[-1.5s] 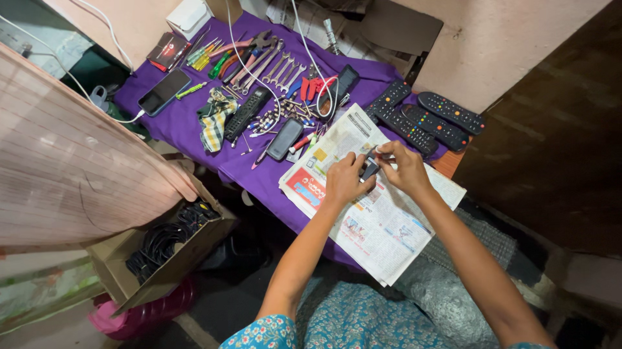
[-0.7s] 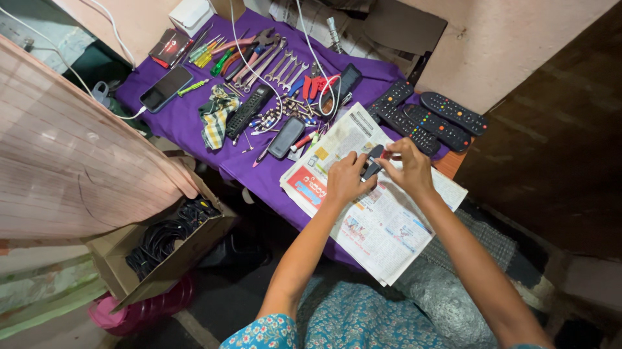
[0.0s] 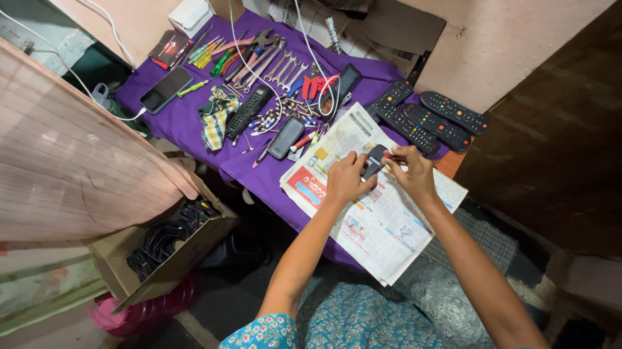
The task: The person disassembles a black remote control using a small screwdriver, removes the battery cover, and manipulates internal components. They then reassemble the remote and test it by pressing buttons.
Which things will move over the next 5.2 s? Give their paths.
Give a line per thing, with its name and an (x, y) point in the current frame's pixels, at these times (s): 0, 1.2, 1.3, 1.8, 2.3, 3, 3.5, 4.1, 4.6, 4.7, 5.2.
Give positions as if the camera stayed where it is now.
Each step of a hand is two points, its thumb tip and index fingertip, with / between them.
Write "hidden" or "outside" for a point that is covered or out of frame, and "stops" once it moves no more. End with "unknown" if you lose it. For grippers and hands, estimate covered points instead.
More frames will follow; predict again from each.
small red and white screwdriver: (391, 157) (391, 157) (391, 157) (390, 159) (384, 161) (382, 166) (387, 159) (389, 159) stops
right hand: (385, 160)/(395, 151) (384, 160)/(395, 152) (384, 160)/(395, 152) (382, 161)/(390, 153) (380, 165)/(379, 155) (377, 164)/(380, 157) (376, 158)/(391, 150) stops

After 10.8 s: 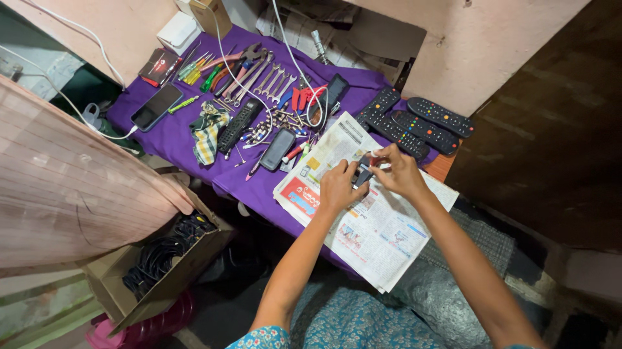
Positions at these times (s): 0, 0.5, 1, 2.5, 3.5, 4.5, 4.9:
small red and white screwdriver: (377, 162) (378, 159) (374, 160) (377, 161) (378, 162) (343, 188) (350, 190)
left hand: (367, 183)/(358, 165) (366, 183)/(357, 165) (367, 184)/(357, 166) (369, 186)/(357, 167) (379, 179)/(377, 153) (354, 193)/(341, 175) (362, 191)/(354, 178)
right hand: (369, 168)/(380, 153) (364, 167)/(381, 150) (366, 165)/(376, 152) (365, 165)/(378, 152) (371, 168)/(387, 152) (365, 198)/(371, 166) (366, 197)/(368, 174)

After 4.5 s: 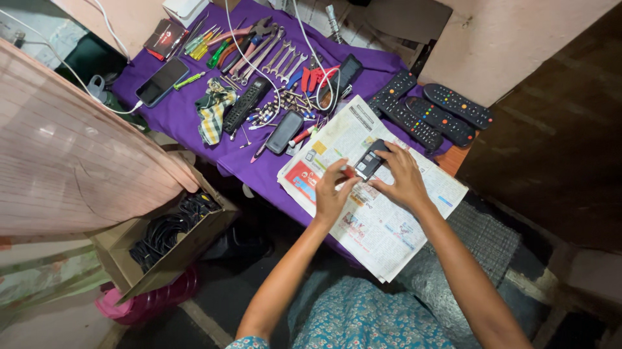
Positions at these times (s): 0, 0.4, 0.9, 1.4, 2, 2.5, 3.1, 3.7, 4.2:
small red and white screwdriver: (348, 174) (355, 175) hidden hidden hidden (357, 167) (354, 173) (361, 171) hidden
left hand: (358, 179)/(346, 159) (367, 177)/(359, 163) (368, 178)/(363, 165) (373, 179)/(372, 165) (368, 174)/(376, 164) (369, 168)/(364, 160) (366, 174)/(366, 165) (372, 171)/(369, 167) (365, 175)/(377, 167)
right hand: (370, 184)/(378, 152) (371, 183)/(374, 160) (371, 182)/(374, 160) (372, 181)/(375, 160) (370, 180)/(378, 162) (371, 180)/(375, 165) (373, 181)/(378, 165) stops

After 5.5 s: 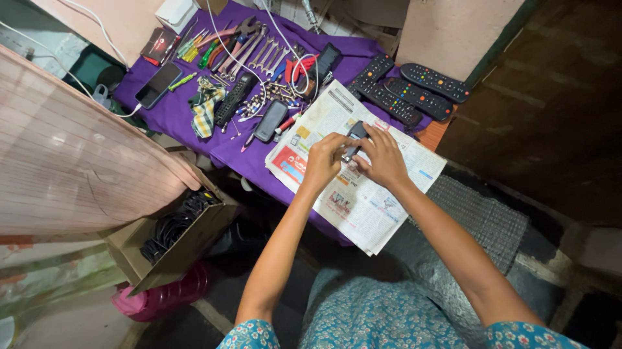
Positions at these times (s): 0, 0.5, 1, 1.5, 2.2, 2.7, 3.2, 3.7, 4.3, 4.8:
small black phone with open battery compartment: (354, 141) (355, 138) (361, 133) (364, 133) (359, 130) (365, 132) (363, 127) (362, 136) stops
left hand: (336, 155)/(356, 142) (344, 152)/(346, 141) (351, 162)/(350, 149) (353, 155)/(351, 146) (365, 159)/(365, 154) (356, 149)/(355, 147) (362, 152)/(361, 150) (356, 157)/(350, 159) (356, 150)/(355, 147) (358, 158)/(353, 159)
right hand: (354, 158)/(362, 143) (355, 158)/(359, 142) (360, 163)/(358, 136) (363, 161)/(364, 140) (362, 162)/(368, 127) (367, 157)/(363, 137) (372, 148)/(364, 133) (367, 153)/(363, 144) (370, 159)/(362, 142) (369, 159)/(363, 143)

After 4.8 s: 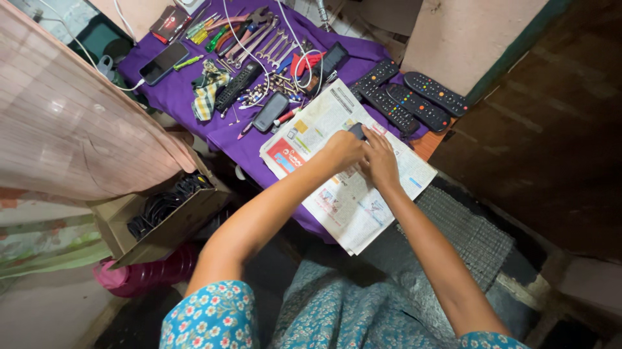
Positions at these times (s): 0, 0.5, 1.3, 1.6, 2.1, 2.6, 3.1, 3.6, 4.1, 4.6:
small black phone with open battery compartment: (357, 133) (353, 140) (350, 138) (350, 138) (378, 104) (426, 62) (438, 5) outside (457, 15) (461, 34)
small red and white screwdriver: hidden hidden (337, 144) (328, 139) (344, 118) (356, 88) (335, 53) (336, 31) (346, 16) outside
left hand: (352, 157)/(348, 158) (338, 151)/(334, 153) (348, 160)/(332, 146) (343, 150)/(329, 148) (361, 127)/(359, 130) (354, 92)/(355, 79) (341, 67)/(336, 44) (341, 44)/(336, 22) (342, 29)/(342, 8) (354, 8)/outside
right hand: (362, 159)/(358, 143) (358, 150)/(356, 141) (359, 149)/(356, 138) (360, 145)/(372, 119) (385, 106)/(391, 93) (454, 56)/(429, 37) outside outside (497, 5)/outside (499, 31)/(487, 1)

